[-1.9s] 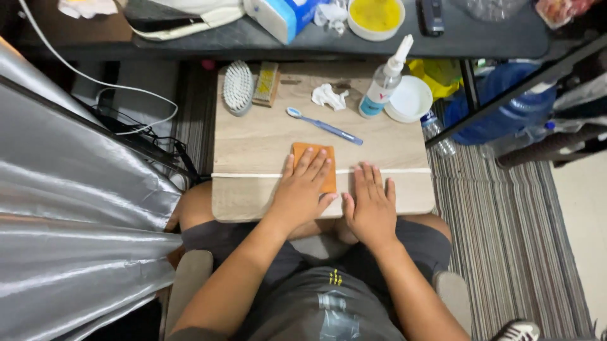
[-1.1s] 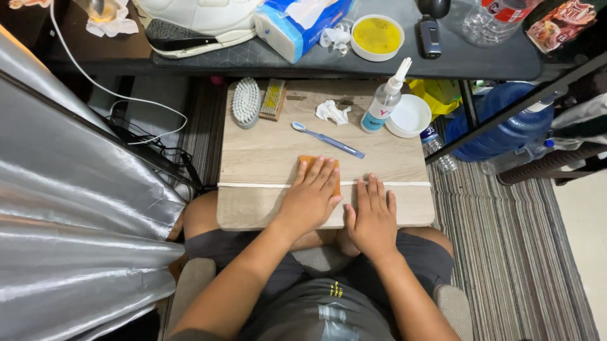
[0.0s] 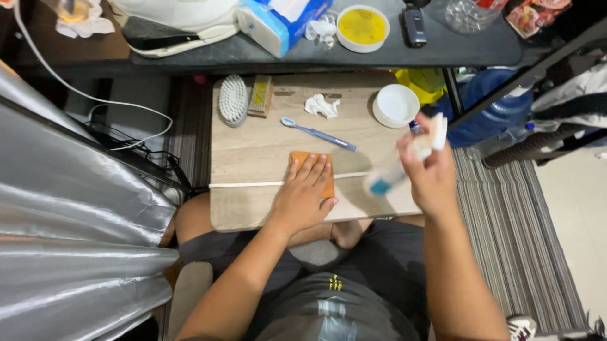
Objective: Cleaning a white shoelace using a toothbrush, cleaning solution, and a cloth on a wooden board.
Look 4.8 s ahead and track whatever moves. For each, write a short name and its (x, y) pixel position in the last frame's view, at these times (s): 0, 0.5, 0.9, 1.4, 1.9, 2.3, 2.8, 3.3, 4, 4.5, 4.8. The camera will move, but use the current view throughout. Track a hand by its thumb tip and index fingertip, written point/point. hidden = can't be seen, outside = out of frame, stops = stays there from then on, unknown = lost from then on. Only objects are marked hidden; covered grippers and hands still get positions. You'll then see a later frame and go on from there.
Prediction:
clear spray bottle with blue label: (403, 163) (371, 239) (372, 234) (384, 234) (394, 228) (389, 130) (368, 105) stops
blue toothbrush: (319, 134) (319, 134) (319, 134) (319, 134) (319, 134) (319, 134) (319, 134) (315, 131) (373, 180) (356, 193) (376, 189)
left hand: (336, 202)/(330, 166) (336, 200)/(329, 165) (338, 199)/(329, 164) (337, 199)/(330, 164) (336, 200)/(329, 165) (337, 200)/(329, 165) (338, 200)/(331, 165) (338, 199)/(330, 166) (341, 207)/(331, 165) (344, 212)/(331, 165) (345, 211)/(331, 165)
right hand: (406, 152)/(422, 118) (365, 210)/(359, 196) (362, 204)/(355, 195) (375, 199)/(371, 192) (386, 197)/(384, 186) (387, 111)/(399, 91) (376, 95)/(393, 76) (330, 147)/(328, 133) (385, 193)/(381, 182) (365, 215)/(362, 198) (382, 210)/(381, 195)

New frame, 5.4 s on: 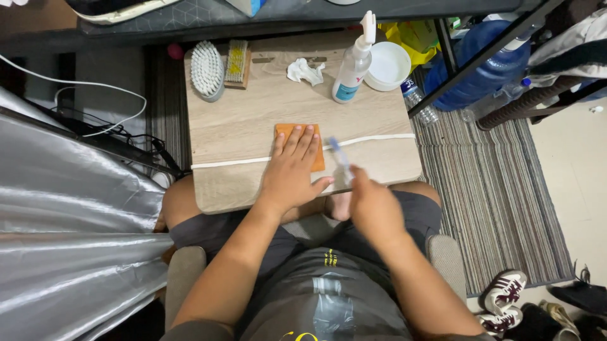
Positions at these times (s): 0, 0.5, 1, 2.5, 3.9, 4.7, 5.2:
blue toothbrush: (344, 164) (372, 156) (386, 159) (377, 149) (375, 144) (370, 145) (376, 141)
folded orange cloth: (300, 148) (300, 148) (300, 148) (300, 155) (304, 164) stops
left hand: (333, 181)/(316, 137) (333, 180)/(317, 137) (332, 178)/(317, 137) (323, 186)/(314, 143) (320, 187)/(318, 149) stops
right hand: (356, 187)/(351, 171) (380, 182)/(379, 164) (396, 180)/(395, 166) (387, 161)/(391, 157) (383, 154)/(392, 161) (381, 156)/(388, 163) (386, 152)/(394, 160)

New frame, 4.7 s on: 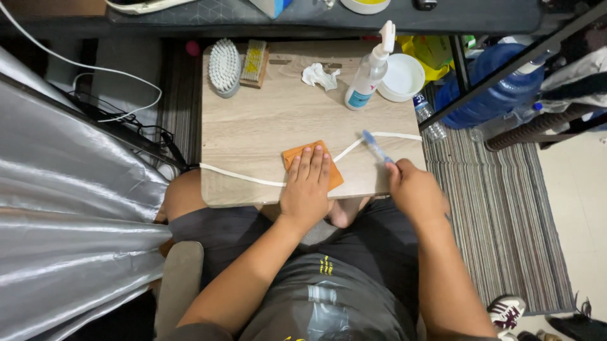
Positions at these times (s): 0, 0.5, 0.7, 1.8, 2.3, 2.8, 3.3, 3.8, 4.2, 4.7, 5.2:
blue toothbrush: (381, 154) (387, 151) (371, 165) (383, 153) (389, 150) (385, 151) (377, 156) (359, 170) (361, 167) (384, 149) (379, 154)
right hand: (390, 167)/(396, 175) (395, 163)/(403, 172) (381, 175)/(388, 182) (393, 165)/(399, 175) (397, 162)/(404, 171) (394, 162)/(401, 172) (386, 165)/(392, 175) (372, 178)/(378, 187) (375, 176)/(380, 184) (394, 160)/(400, 170) (388, 164)/(392, 176)

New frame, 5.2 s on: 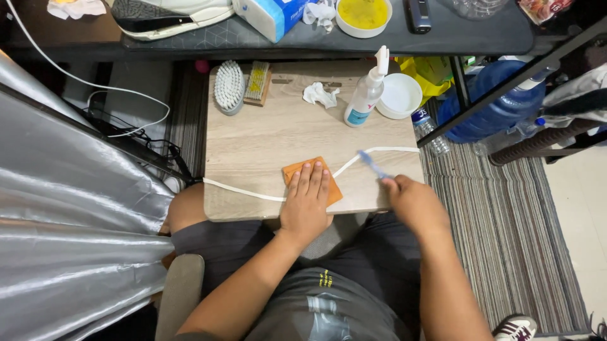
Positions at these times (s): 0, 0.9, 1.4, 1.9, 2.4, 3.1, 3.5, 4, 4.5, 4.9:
blue toothbrush: (377, 170) (365, 183) (362, 179) (369, 177) (373, 175) (379, 172) (360, 183) (358, 181) (362, 178) (382, 168)
right hand: (387, 180)/(391, 191) (378, 190)/(383, 200) (375, 189)/(380, 199) (381, 186)/(387, 196) (383, 183)/(389, 195) (386, 180)/(393, 191) (368, 192)/(377, 201) (368, 192)/(376, 199) (374, 190)/(384, 199) (394, 182)/(402, 192)

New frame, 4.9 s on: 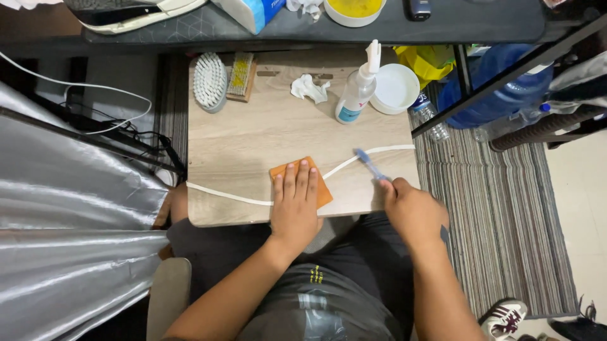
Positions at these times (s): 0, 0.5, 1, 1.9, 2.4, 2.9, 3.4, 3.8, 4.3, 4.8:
blue toothbrush: (375, 170) (373, 177) (363, 186) (340, 186) (353, 178) (376, 177) (366, 180) (350, 185) (350, 186) (341, 187)
folded orange cloth: (301, 185) (298, 181) (292, 170) stops
left hand: (316, 206)/(315, 169) (326, 199)/(314, 164) (317, 189)/(306, 153) (315, 190)/(306, 152) (318, 190)/(309, 153) (261, 187)/(257, 186) (246, 180)/(239, 175) (318, 191)/(316, 162) stops
right hand: (387, 186)/(396, 195) (386, 192)/(394, 198) (372, 201)/(380, 209) (347, 198)/(360, 211) (362, 192)/(373, 203) (384, 190)/(391, 203) (376, 196)/(385, 206) (358, 199)/(368, 212) (358, 201)/(370, 213) (348, 203)/(362, 212)

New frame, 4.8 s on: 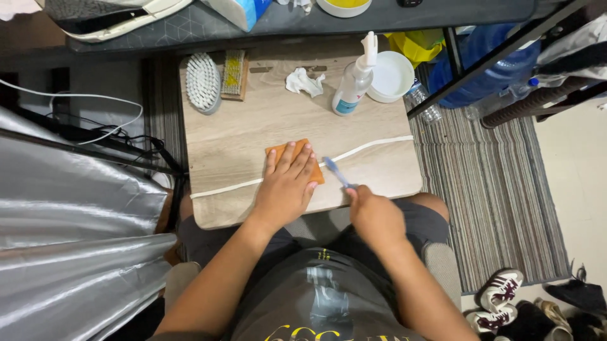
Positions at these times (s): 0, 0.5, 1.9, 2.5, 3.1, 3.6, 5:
blue toothbrush: (340, 178) (333, 181) (369, 164) (371, 162) (374, 160) (340, 178) (365, 164)
left hand: (315, 184)/(315, 156) (315, 183)/(314, 155) (315, 183)/(314, 155) (315, 183)/(314, 155) (313, 185)/(313, 156) (309, 155)/(310, 132) (312, 163)/(306, 130)
right hand: (349, 193)/(362, 201) (343, 195)/(354, 205) (373, 177)/(386, 189) (377, 176)/(389, 187) (383, 174)/(393, 187) (349, 192)/(359, 198) (371, 176)/(382, 190)

